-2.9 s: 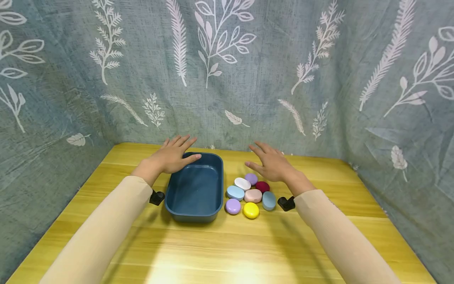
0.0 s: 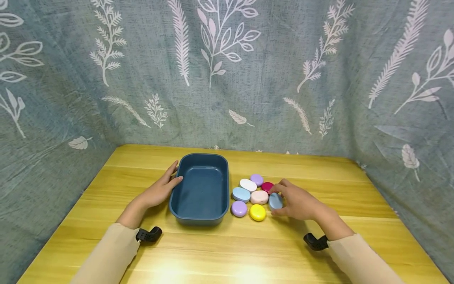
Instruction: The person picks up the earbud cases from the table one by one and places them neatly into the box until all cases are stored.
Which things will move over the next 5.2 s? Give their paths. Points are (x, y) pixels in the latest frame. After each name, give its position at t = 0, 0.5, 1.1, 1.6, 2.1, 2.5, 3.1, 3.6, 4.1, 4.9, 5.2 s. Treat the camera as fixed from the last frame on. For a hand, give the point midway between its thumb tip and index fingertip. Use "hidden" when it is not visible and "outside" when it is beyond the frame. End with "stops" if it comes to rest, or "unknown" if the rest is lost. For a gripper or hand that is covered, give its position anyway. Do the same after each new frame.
light blue oval earbud case: (276, 203) (275, 202) (275, 202) (275, 201) (276, 199) (272, 195) (262, 189) (249, 186) (236, 183) (223, 184) (221, 185)
right hand: (274, 201) (275, 201) (274, 200) (274, 199) (274, 197) (271, 194) (262, 188) (250, 183) (237, 181) (224, 182) (222, 183)

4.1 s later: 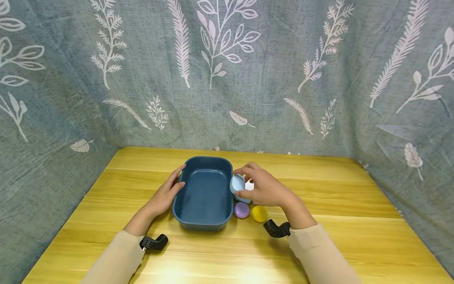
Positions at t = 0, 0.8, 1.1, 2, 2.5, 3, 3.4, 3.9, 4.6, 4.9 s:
light blue oval earbud case: (238, 185) (224, 185) (222, 186) (219, 195) (218, 199) (216, 203) (216, 205) stops
right hand: (238, 182) (226, 183) (223, 185) (220, 195) (219, 198) (218, 202) (217, 204) stops

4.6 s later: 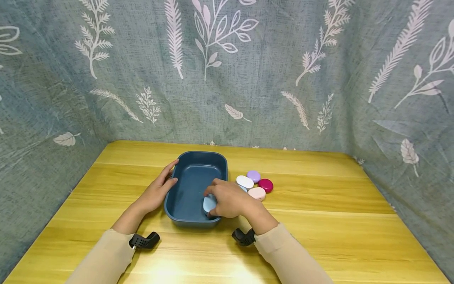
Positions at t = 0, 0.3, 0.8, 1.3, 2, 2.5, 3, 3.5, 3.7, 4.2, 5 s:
right hand: (212, 204) (213, 204) (212, 203) (211, 201) (215, 192) (221, 185) (228, 177) (236, 172) (239, 171) (247, 167) (255, 170)

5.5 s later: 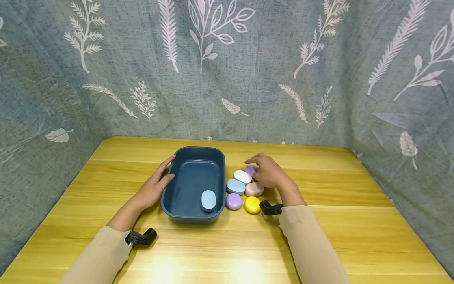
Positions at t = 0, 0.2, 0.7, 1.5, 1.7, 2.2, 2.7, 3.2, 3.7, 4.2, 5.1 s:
round purple earbud case: (251, 171) (251, 171) (251, 171) (252, 170) (253, 170) (254, 168) (253, 165) (249, 162) (244, 161) (239, 161) (229, 167)
right hand: (255, 168) (255, 169) (254, 169) (254, 170) (255, 169) (255, 167) (253, 163) (249, 161) (245, 160) (240, 161) (230, 167)

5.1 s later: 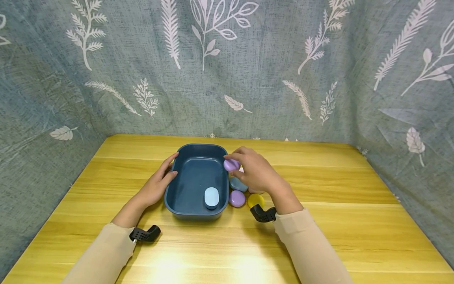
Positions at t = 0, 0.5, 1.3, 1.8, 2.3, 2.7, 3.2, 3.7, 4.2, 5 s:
round purple earbud case: (232, 165) (227, 168) (217, 174) (211, 179) (207, 184) (203, 187) (199, 191) (197, 194) stops
right hand: (233, 164) (228, 167) (219, 174) (214, 178) (209, 183) (206, 187) (202, 191) (201, 193) (200, 195) (200, 197)

